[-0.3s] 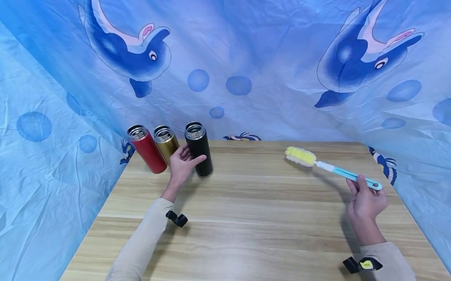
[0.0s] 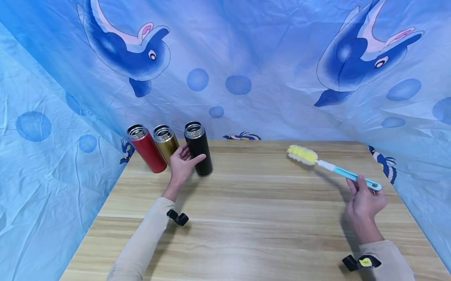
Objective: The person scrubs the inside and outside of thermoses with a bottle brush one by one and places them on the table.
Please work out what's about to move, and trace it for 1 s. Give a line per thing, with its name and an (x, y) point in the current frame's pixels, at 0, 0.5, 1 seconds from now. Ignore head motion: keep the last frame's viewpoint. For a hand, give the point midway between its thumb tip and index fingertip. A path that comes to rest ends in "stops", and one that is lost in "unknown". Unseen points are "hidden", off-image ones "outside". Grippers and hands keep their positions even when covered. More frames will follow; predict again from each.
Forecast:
right hand: (362, 176) (359, 178) (353, 183)

